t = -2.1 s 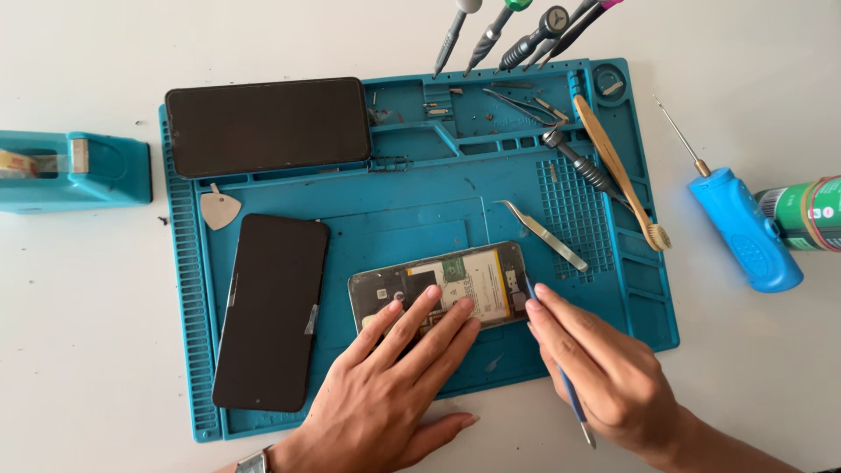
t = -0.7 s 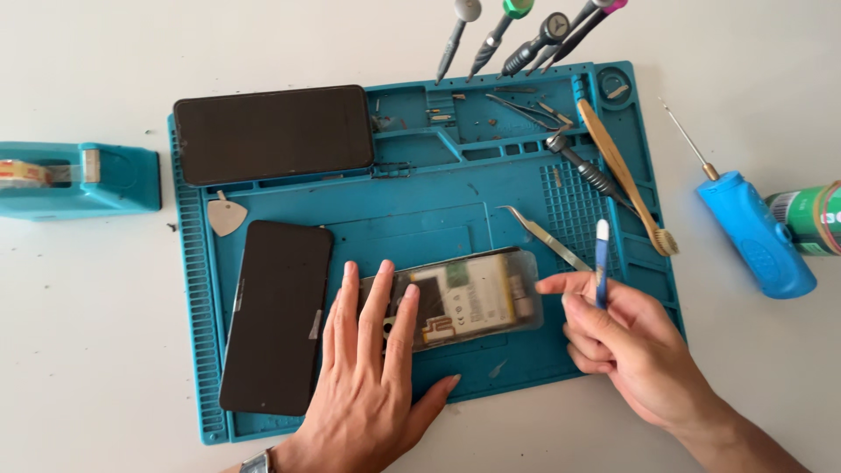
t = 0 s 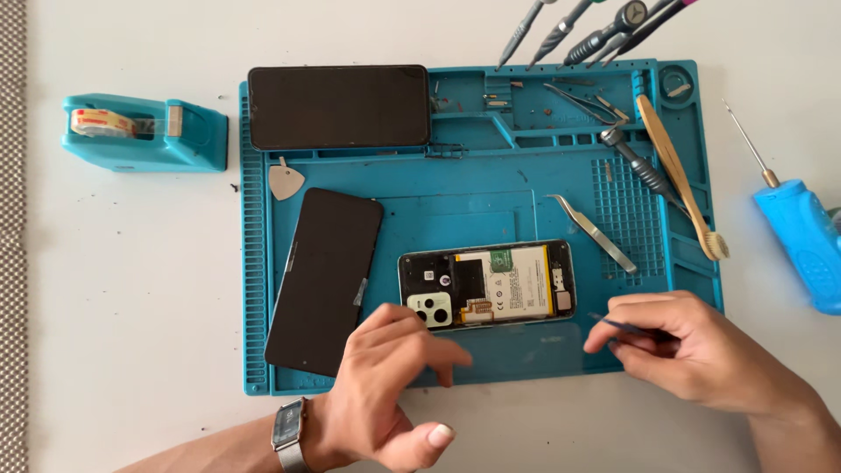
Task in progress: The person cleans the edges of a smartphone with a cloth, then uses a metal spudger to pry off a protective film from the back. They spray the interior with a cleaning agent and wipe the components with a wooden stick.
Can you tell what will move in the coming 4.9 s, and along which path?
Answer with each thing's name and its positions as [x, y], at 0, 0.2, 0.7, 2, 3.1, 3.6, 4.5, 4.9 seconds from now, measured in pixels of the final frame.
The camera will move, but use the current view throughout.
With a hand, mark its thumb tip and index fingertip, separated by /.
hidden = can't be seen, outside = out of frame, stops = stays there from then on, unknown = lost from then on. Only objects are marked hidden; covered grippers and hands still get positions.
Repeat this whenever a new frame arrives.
blue-handled metal spudger: [633, 330] [640, 306] [697, 328] [631, 352] [600, 365] [629, 355] [564, 365] [536, 358]
left hand: [451, 415]/[454, 355] [481, 397]/[463, 389] [507, 441]/[487, 398] [494, 410]/[489, 392] [492, 408]/[478, 397] [494, 414]/[479, 403] [497, 415]/[504, 393] [493, 412]/[495, 398]
right hand: [614, 354]/[605, 353] [616, 330]/[605, 322] [676, 340]/[613, 323] [589, 363]/[572, 336] [577, 366]/[546, 341] [579, 359]/[568, 331] [534, 371]/[517, 343] [514, 369]/[487, 337]

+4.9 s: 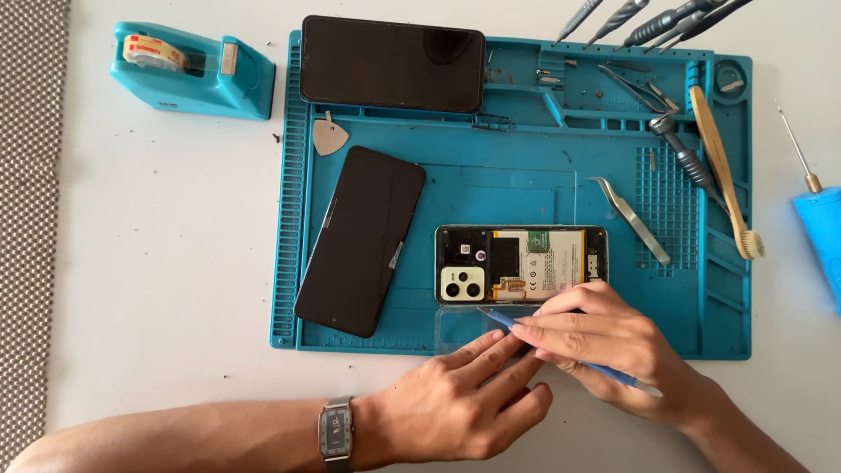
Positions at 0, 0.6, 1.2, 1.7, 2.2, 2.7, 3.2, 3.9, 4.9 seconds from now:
opened smartphone with exposed battery: [522, 265] [522, 265] [522, 265] [522, 265] [522, 265] [521, 270] [514, 274] [516, 263] [539, 249]
clear phone back cover: [520, 342] [519, 341] [518, 343] [517, 345] [519, 346] [526, 366] [522, 367] hidden [511, 309]
blue-handled metal spudger: [570, 352] [566, 351] [561, 349] [556, 339] [561, 336] [585, 327] [575, 250] [586, 235] [626, 264]
left hand: [520, 402]/[524, 388] [523, 405]/[522, 390] [538, 424]/[527, 406] [542, 427]/[519, 411] [542, 438]/[519, 421] [534, 456]/[537, 389] [527, 456]/[534, 391] [507, 465]/[543, 433] [540, 296]/[551, 263]
right hand: [544, 362]/[522, 326] [534, 352]/[517, 322] [533, 349]/[512, 316] [534, 347]/[506, 314] [535, 343]/[510, 317] [554, 345]/[536, 325] [523, 331]/[519, 246] [527, 313]/[531, 243] [559, 283]/[573, 276]

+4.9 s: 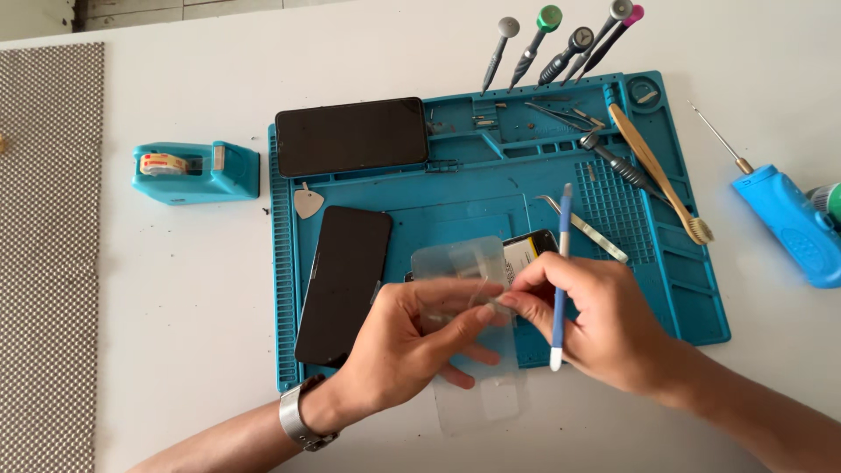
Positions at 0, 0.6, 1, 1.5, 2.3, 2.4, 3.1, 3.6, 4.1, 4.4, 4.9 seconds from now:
clear phone back cover: [469, 335] [418, 271] [427, 285] [384, 232] [497, 335] [489, 328] [294, 134] [333, 135] [341, 143] stops
blue-handled metal spudger: [561, 276] [589, 299] [563, 296] [583, 351] [578, 294] [614, 252] [782, 231] [790, 238] [639, 223] [738, 172] [665, 152]
strip of clear tape: [497, 305] [509, 323] [505, 339] [518, 366] hidden hidden [682, 247] [689, 256] hidden hidden hidden
left hand: [483, 316]/[498, 288] [418, 249]/[428, 216] [437, 267]/[445, 232] [394, 216]/[397, 178] [495, 359]/[499, 270] [493, 344]/[504, 267] [276, 150]/[277, 124] [328, 171]/[354, 144] [486, 350]/[466, 225] [466, 323]/[465, 227] [487, 317]/[456, 230]
right hand: [508, 304]/[520, 296] [526, 332]/[538, 311] [513, 335]/[513, 326] [537, 401]/[541, 389] [532, 317]/[528, 296] [557, 292]/[553, 276] [711, 244]/[715, 232] [706, 247]/[720, 229] [585, 269]/[591, 220] [690, 201]/[672, 175] [641, 207]/[672, 199]

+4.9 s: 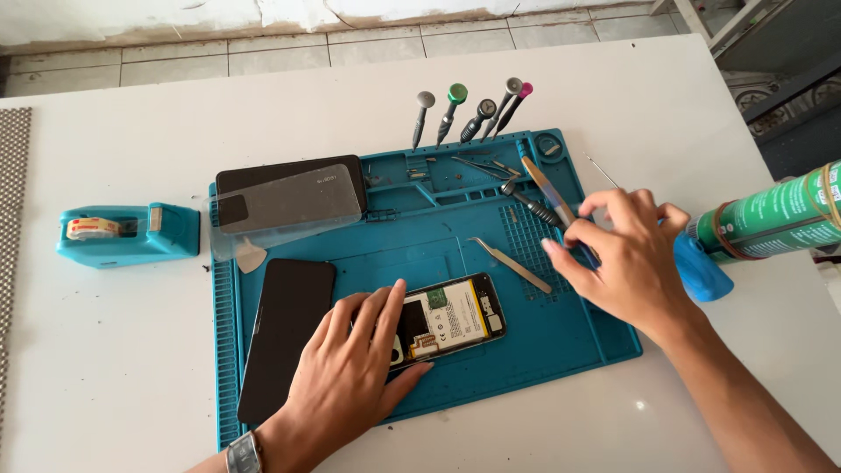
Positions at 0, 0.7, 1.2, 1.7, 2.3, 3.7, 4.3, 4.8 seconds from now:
opened smartphone with exposed battery: [428, 323] [428, 327] [428, 327] [428, 327] [428, 327] [428, 327] [428, 327] [449, 323]
blue-handled metal spudger: [559, 210] [536, 232] stops
dark gray precision screwdriver: [536, 209] [561, 206] [539, 277] [501, 257] [508, 263] [484, 286] [545, 293] [585, 246]
left hand: [426, 366]/[392, 286] outside/[466, 418] outside/[471, 458] outside/[477, 450] [459, 463]/[483, 443] outside/[475, 454] [440, 385]/[397, 296] [432, 371]/[412, 308]
right hand: [549, 255]/[571, 247] [559, 221]/[564, 202] [551, 290]/[561, 247] [515, 270]/[537, 236] [485, 276]/[515, 273] [488, 300]/[493, 277] [518, 288]/[547, 276] [570, 256]/[573, 223]

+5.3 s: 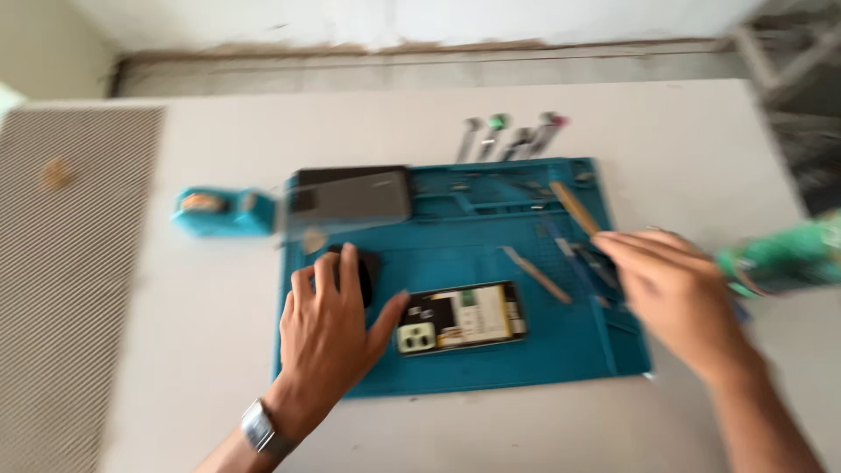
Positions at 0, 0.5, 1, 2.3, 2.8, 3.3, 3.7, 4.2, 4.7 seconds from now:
opened smartphone with exposed battery: [460, 318] [460, 318] [460, 318] [366, 295] [386, 237] [400, 241] [395, 238] [387, 262] [375, 284]
black phone screen with tape tabs: [348, 292] [348, 307] [223, 335] stops
green spray can: [788, 258] hidden hidden [649, 344] [566, 351] [561, 337] [563, 350] [702, 383] outside
left hand: [405, 311]/[355, 254] [370, 313]/[316, 305] [249, 328]/[194, 330] [358, 329]/[361, 238] [316, 199]/[394, 179] [331, 197]/[409, 180] [324, 196]/[402, 178] [316, 217]/[394, 196] [340, 302]/[339, 238]
right hand: [628, 264]/[606, 238] [607, 316]/[621, 307] [609, 314]/[620, 289] [588, 391]/[614, 255] [511, 414]/[511, 320] [497, 410]/[494, 297] [510, 425]/[501, 330] [678, 421]/[684, 316] [832, 221]/outside

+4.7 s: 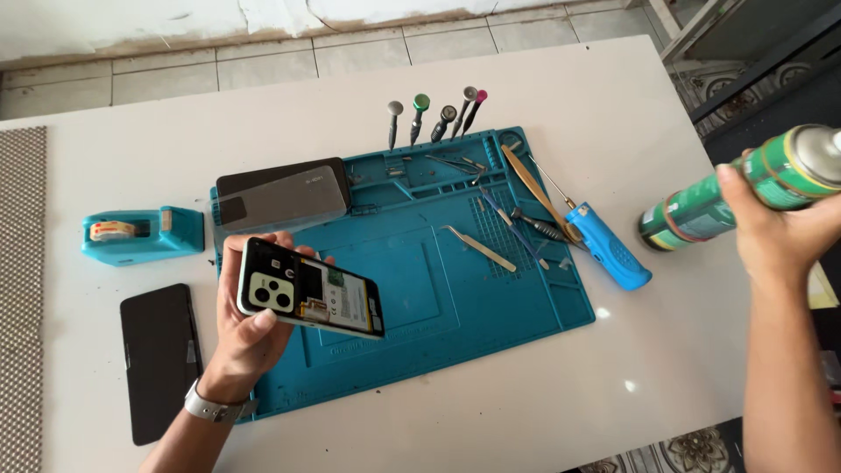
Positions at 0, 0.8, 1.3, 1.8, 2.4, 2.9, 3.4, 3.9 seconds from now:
opened smartphone with exposed battery: [315, 290] [324, 321] [361, 312] [358, 303] stops
green spray can: [742, 192] [698, 229] stops
bamboo toothbrush: [541, 196] [540, 198] [557, 172] [545, 304] [437, 264] [353, 278] [453, 271] [363, 281]
left hand: [275, 318]/[267, 250] [279, 375]/[273, 273] [326, 364]/[301, 274] [389, 395]/[376, 382] [406, 382]/[387, 316] [406, 380]/[391, 315] [403, 388]/[393, 325] [403, 385]/[394, 323]
right hand: [725, 173]/[780, 154] [572, 228]/[580, 220] [590, 225]/[602, 223] [553, 281]/[554, 276] [454, 277]/[427, 259] [387, 290]/[345, 275] [474, 289]/[439, 264] [403, 292]/[360, 276]

